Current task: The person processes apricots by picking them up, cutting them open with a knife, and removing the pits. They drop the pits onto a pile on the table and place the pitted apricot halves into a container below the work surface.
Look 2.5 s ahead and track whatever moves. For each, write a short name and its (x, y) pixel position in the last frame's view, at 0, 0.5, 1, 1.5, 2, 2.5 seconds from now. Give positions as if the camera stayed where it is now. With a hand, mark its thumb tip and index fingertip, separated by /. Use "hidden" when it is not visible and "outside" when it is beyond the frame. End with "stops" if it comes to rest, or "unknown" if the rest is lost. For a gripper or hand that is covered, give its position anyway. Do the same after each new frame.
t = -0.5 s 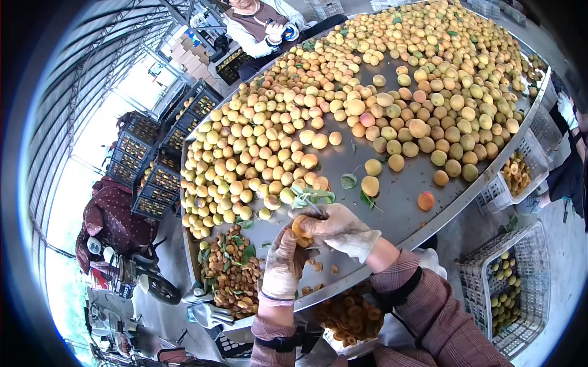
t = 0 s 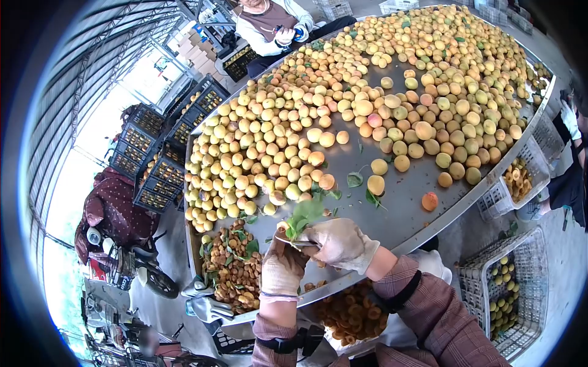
red-handled knife: (308, 244) (328, 218) (348, 219) (441, 178) (379, 198) (323, 239)
cut-open apricot: (288, 238) (341, 297) hidden hidden hidden hidden
whole yellow apricot: (376, 184) (376, 184) (376, 184) (382, 183) (326, 198) (294, 221)
twig with green leaves: (303, 217) (329, 198) (374, 191) (369, 198) (363, 204) (358, 210)
left hand: (279, 230)/(292, 223) (338, 312)/(341, 283) (324, 206)/(324, 192) (385, 193)/(375, 175) (311, 206)/(319, 185) (272, 222)/(285, 201)
right hand: (303, 251)/(300, 239) (325, 233)/(338, 230) (356, 233)/(358, 230) (434, 153)/(425, 148) (366, 195)/(347, 189) (315, 248)/(315, 244)

